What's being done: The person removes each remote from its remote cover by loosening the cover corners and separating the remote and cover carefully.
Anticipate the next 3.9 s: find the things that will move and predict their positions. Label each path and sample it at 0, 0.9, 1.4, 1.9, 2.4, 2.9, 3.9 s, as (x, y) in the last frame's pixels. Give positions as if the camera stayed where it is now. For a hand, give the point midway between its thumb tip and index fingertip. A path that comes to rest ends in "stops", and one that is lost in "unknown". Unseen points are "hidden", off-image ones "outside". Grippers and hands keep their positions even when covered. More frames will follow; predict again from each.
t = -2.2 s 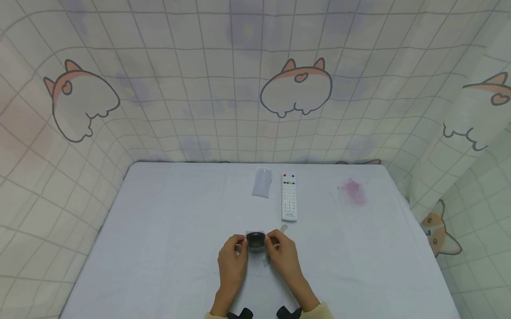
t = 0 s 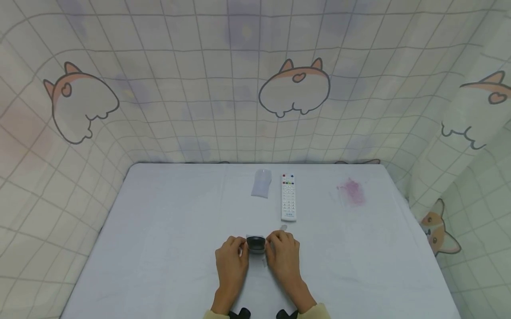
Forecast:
translucent silicone remote cover: (255, 252) (256, 248) (256, 249) (256, 250) (251, 246) (255, 239) (246, 225)
left hand: (247, 240) (247, 240) (247, 240) (247, 242) (247, 240) (255, 246) (248, 234)

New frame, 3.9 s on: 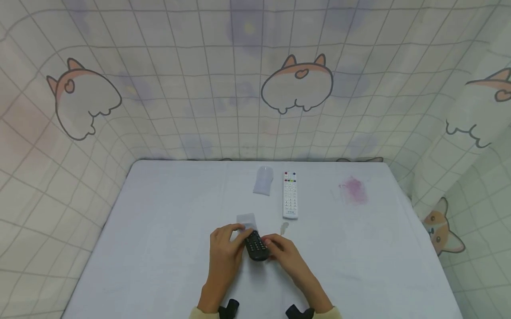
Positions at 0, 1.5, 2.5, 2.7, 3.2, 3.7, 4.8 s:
black remote control: (253, 241) (259, 240) (258, 243) (259, 243) (265, 243) (265, 243) (274, 232)
left hand: (249, 231) (250, 223) (242, 213) (240, 212) (239, 211) (237, 211) (249, 222)
right hand: (261, 236) (262, 240) (264, 243) (266, 242) (270, 241) (271, 242) (284, 225)

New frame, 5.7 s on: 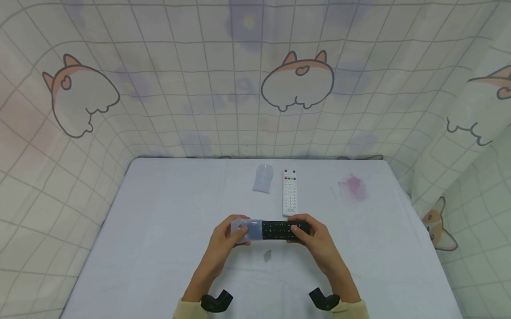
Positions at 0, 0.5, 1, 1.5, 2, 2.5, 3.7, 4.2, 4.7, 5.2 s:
black remote control: (275, 229) (280, 229) (295, 227) (301, 233) (298, 239) (296, 241) (294, 245) (292, 244) (287, 244) (275, 242)
translucent silicone remote cover: (246, 229) (243, 229) (237, 224) (235, 201) (237, 183) (239, 176) (243, 176) (242, 175) (239, 175) (238, 175)
left hand: (248, 221) (246, 220) (239, 215) (238, 193) (239, 177) (240, 173) (238, 169) (238, 170) (234, 169) (226, 173)
right hand: (286, 222) (290, 220) (302, 220) (307, 226) (305, 230) (302, 233) (301, 236) (299, 236) (294, 236) (284, 238)

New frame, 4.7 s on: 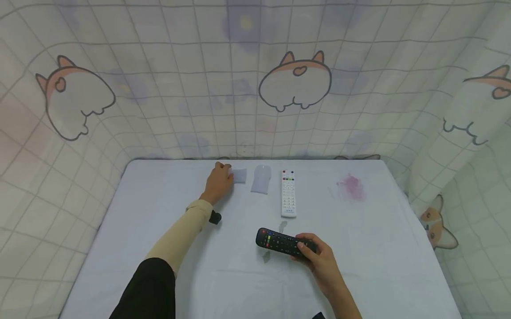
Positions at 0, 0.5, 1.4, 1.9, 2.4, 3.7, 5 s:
black remote control: (286, 245) (274, 243) (259, 238) (255, 238) (245, 236) (235, 209) (234, 210)
left hand: (232, 170) (224, 174) (228, 199) (240, 221) (238, 222) (230, 205) (228, 207)
right hand: (293, 236) (283, 239) (266, 240) (259, 241) (253, 237) (241, 210) (245, 215)

